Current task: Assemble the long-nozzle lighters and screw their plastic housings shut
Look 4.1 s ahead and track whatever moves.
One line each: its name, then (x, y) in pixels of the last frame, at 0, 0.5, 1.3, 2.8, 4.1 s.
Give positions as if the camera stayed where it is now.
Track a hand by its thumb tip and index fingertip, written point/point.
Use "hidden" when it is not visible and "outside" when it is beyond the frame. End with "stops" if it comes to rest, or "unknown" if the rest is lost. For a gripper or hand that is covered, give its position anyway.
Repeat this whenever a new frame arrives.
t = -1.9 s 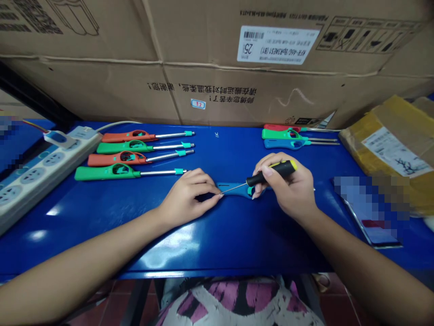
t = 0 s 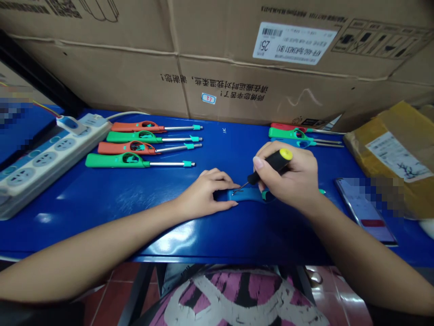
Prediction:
black and yellow screwdriver: (264, 170) (259, 169) (264, 168) (259, 180) (260, 177)
blue long-nozzle lighter: (255, 194) (254, 194) (254, 194) (240, 197) (264, 193)
right hand: (250, 161)/(259, 171) (249, 171)/(243, 147) (259, 171)/(265, 157) (241, 188)/(241, 165) (248, 189)/(249, 163)

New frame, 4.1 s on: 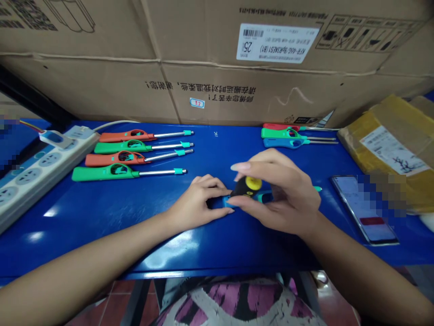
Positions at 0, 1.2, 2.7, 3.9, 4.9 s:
blue long-nozzle lighter: (258, 197) (242, 199) (244, 199) (245, 200) (250, 198)
right hand: (234, 199)/(230, 174) (239, 192)/(226, 170) (242, 190)/(221, 160) (237, 194)/(219, 166) (237, 193)/(224, 167)

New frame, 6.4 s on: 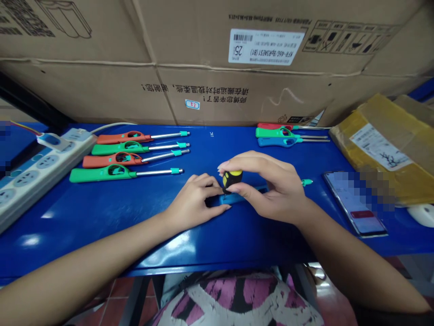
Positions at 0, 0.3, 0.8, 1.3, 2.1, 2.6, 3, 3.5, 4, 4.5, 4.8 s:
black and yellow screwdriver: (231, 179) (258, 151) (230, 161) stops
blue long-nozzle lighter: (244, 193) (242, 193) (236, 189) (227, 182) (228, 187) (227, 185) (226, 184) (238, 175) (244, 175) (284, 152) (287, 150)
green long-nozzle lighter body: (115, 173) (115, 173) (115, 173) (115, 173) (115, 173) (115, 173) (115, 173) (115, 173) (115, 173) (107, 173) (160, 179)
left hand: (229, 205)/(229, 195) (214, 202)/(216, 192) (220, 196)/(221, 185) (215, 190)/(219, 186) (217, 196)/(203, 204) (215, 192)/(200, 201) (214, 192)/(200, 199) (212, 181)/(215, 183) (217, 193)/(219, 178) (156, 175)/(163, 175) (205, 192)/(217, 184)
right hand: (230, 188)/(221, 173) (273, 149)/(282, 134) (246, 166)/(239, 161) (238, 183)/(234, 181) (235, 195)/(237, 194) (243, 188)/(238, 188) (242, 188)/(238, 188) (255, 173)/(251, 171) (242, 180)/(234, 170) (277, 157)/(271, 151) (283, 154)/(277, 143)

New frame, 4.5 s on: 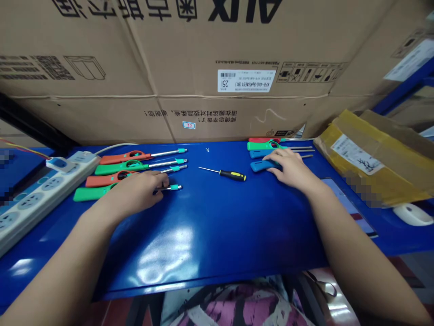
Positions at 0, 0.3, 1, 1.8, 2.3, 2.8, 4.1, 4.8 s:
blue long-nozzle lighter: (273, 163) (277, 161) (284, 161) stops
green long-nozzle lighter body: (112, 191) (161, 194) (221, 202) (221, 198) (222, 198) (224, 210) (222, 208) (223, 212)
green lighter housing cover: hidden hidden (217, 198) (213, 182) stops
left hand: (156, 191)/(163, 191) (203, 204)/(213, 196) (208, 208)/(210, 198) (206, 204)/(209, 202) (203, 198)/(205, 195) (208, 207)/(211, 201) (202, 179)/(205, 176) (212, 213)/(213, 203)
right hand: (268, 168)/(262, 162) (274, 165)/(267, 155) (242, 209)/(248, 206) (246, 195)/(248, 199) (248, 199)/(240, 188) (243, 194)/(236, 192) (239, 185)/(234, 184) (242, 204)/(239, 200)

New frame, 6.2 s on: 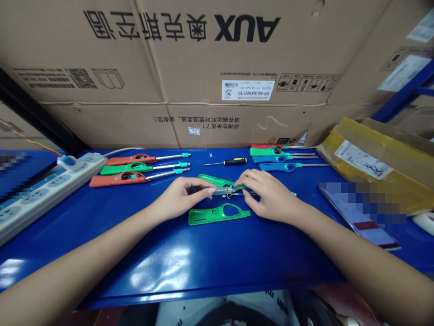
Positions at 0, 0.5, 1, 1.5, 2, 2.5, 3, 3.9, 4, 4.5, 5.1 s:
green long-nozzle lighter body: (220, 215) (220, 215) (220, 215) (220, 215) (218, 215) (221, 214) (221, 215) (221, 214) (221, 214) (228, 211) (230, 205)
lighter fuel tank and nozzle assembly: (229, 191) (229, 195) (231, 198) (232, 199) (233, 204) (233, 209) (233, 211) (231, 211) (231, 211) (232, 207) (236, 200)
left hand: (217, 192)/(218, 193) (214, 197)/(223, 195) (207, 202)/(220, 201) (211, 205)/(222, 204) (205, 225)/(207, 215) (217, 223)/(217, 215) (218, 222)/(218, 214) (218, 222)/(220, 214) (219, 223)/(220, 214) (215, 211)/(223, 207) (213, 210)/(223, 209)
right hand: (244, 192)/(235, 189) (232, 198)/(231, 194) (232, 206)/(226, 198) (229, 208)/(224, 197) (230, 208)/(226, 206) (227, 215)/(224, 213) (228, 218)/(223, 214) (228, 216)/(228, 215) (228, 217)/(228, 215) (246, 192)/(242, 193) (263, 201)/(262, 201)

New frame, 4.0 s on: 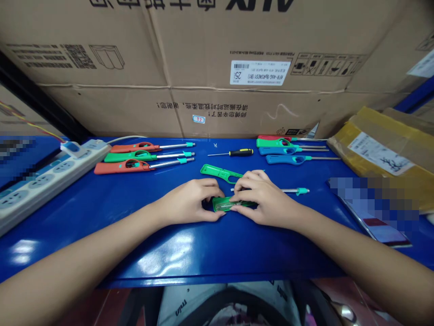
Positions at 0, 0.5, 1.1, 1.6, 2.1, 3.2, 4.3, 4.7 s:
green long-nozzle lighter body: (226, 205) (233, 201) (236, 196) (234, 193) (234, 194) (233, 194) (229, 196) (228, 196)
lighter fuel tank and nozzle assembly: (236, 202) (237, 198) (241, 191) (239, 193) (240, 193) (238, 193) stops
left hand: (224, 214)/(225, 205) (220, 201)/(228, 197) (218, 200)/(228, 199) (216, 197)/(222, 199) (216, 197)/(221, 200) (216, 199)/(224, 196) (228, 202)/(232, 189) (227, 202)/(231, 187)
right hand: (233, 207)/(233, 206) (252, 183)/(248, 184) (269, 193)/(268, 193) (267, 194)/(261, 200) (272, 191)/(270, 201) (252, 194)/(256, 195) (236, 187)/(231, 189) (235, 190)/(231, 191)

